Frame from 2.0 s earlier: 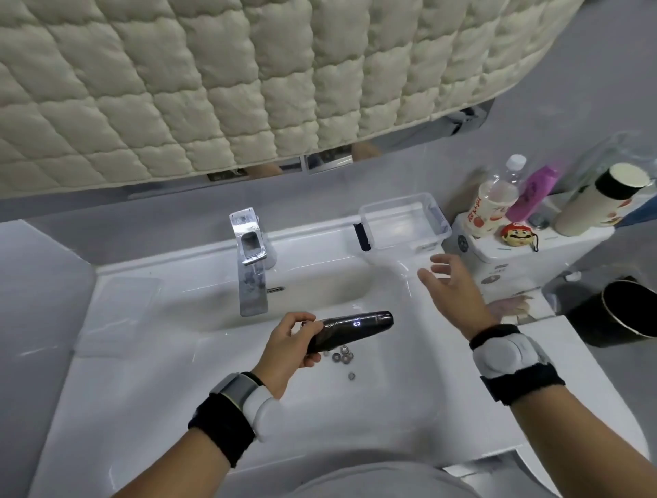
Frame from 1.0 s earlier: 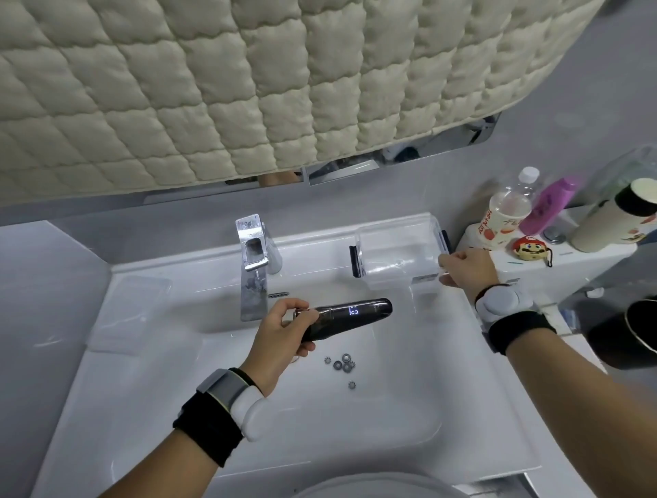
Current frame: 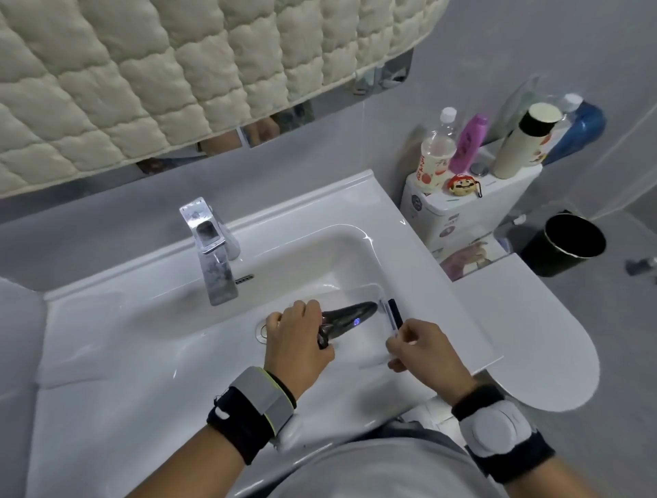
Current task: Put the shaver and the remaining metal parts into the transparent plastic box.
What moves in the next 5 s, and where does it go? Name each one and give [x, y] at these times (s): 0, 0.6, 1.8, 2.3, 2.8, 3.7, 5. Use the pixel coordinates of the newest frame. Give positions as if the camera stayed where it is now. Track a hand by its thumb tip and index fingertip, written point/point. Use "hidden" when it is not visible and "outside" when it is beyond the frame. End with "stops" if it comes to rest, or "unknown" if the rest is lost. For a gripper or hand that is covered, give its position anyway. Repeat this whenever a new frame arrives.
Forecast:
black electric shaver: [342, 319] [362, 321] [378, 300] [363, 304] [354, 308] [386, 297] [379, 312]
transparent plastic box with black latches: [347, 327] [366, 317] [381, 295] [362, 303] [343, 312] [387, 291] [380, 307]
small round metal part: hidden hidden [314, 345] [337, 315] [352, 334] [378, 315] [373, 332]
left hand: [330, 341]/[318, 324] [286, 313]/[282, 306] [310, 343]/[310, 342] [331, 319]/[332, 311] [337, 312]/[347, 308] [341, 344]/[331, 331] [325, 341]/[329, 343]
right hand: [390, 341]/[404, 349] [414, 337]/[423, 346] [426, 319]/[432, 330] [403, 328]/[411, 340] [390, 333]/[397, 343] [430, 318]/[435, 333] [424, 336]/[430, 347]

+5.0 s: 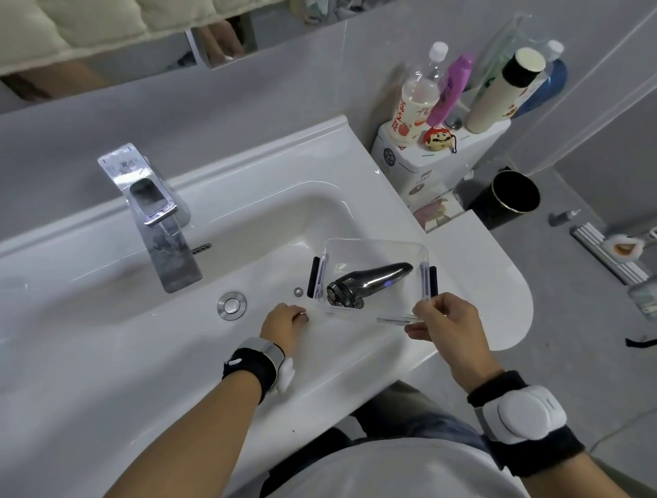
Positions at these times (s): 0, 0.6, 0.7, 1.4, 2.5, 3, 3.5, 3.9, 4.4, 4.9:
black electric shaver: [368, 283] [361, 291] [362, 291] [353, 288] [383, 274] [380, 274] [363, 279] [342, 289] [323, 301] [322, 308]
transparent plastic box with black latches: [373, 279] [366, 289] [367, 289] [353, 288] [387, 271] [384, 272] [367, 276] [347, 286] [328, 297] [315, 311]
small round metal part: [358, 303] [353, 312] [353, 312] [340, 314] [379, 292] [377, 292] [360, 298] [341, 308] [324, 320] [315, 334]
small round metal part: [303, 316] [295, 315] [295, 315] [338, 297] hidden hidden hidden hidden hidden hidden
small round metal part: [298, 292] [298, 292] [298, 292] [298, 292] [298, 292] hidden hidden hidden [305, 382] [315, 319]
left hand: [301, 313]/[305, 314] [290, 317]/[291, 316] [289, 316]/[291, 315] [333, 301]/[337, 296] [308, 303]/[297, 277] [303, 321]/[301, 309] [307, 347]/[309, 344] [322, 387]/[321, 373] [298, 386]/[304, 378] [310, 327]/[318, 319]
right hand: [417, 307]/[422, 316] [411, 316]/[417, 324] [413, 316]/[417, 322] [398, 311]/[406, 321] [433, 301]/[436, 311] [431, 300]/[436, 309] [411, 303]/[417, 313] [392, 311]/[398, 320] [373, 317]/[377, 325] [363, 325]/[373, 332]

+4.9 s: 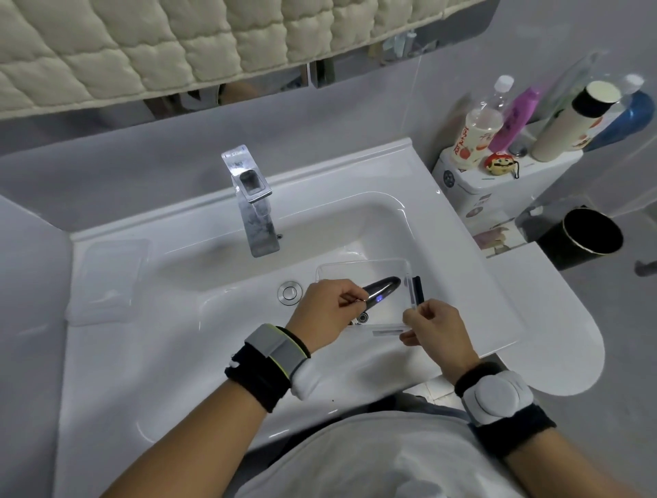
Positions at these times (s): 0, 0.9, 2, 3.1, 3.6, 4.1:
black electric shaver: [371, 295] [289, 314] [293, 309] [342, 279] [353, 268] [360, 267]
transparent plastic box with black latches: [364, 297] [291, 309] [295, 305] [344, 277] [354, 267] [363, 266]
transparent plastic lid: [108, 280] [108, 280] [169, 276] [335, 268] [348, 262] [359, 262]
small round metal part: [362, 317] [294, 332] [297, 327] hidden hidden hidden
left hand: [359, 305]/[367, 300] [199, 283]/[194, 293] [166, 299]/[170, 310] [309, 290]/[299, 308] [321, 285]/[313, 269] [329, 280]/[320, 269]
right hand: [407, 316]/[415, 322] [339, 316]/[346, 319] [341, 314]/[347, 316] [389, 293]/[395, 300] [396, 282]/[406, 291] [411, 273]/[413, 290]

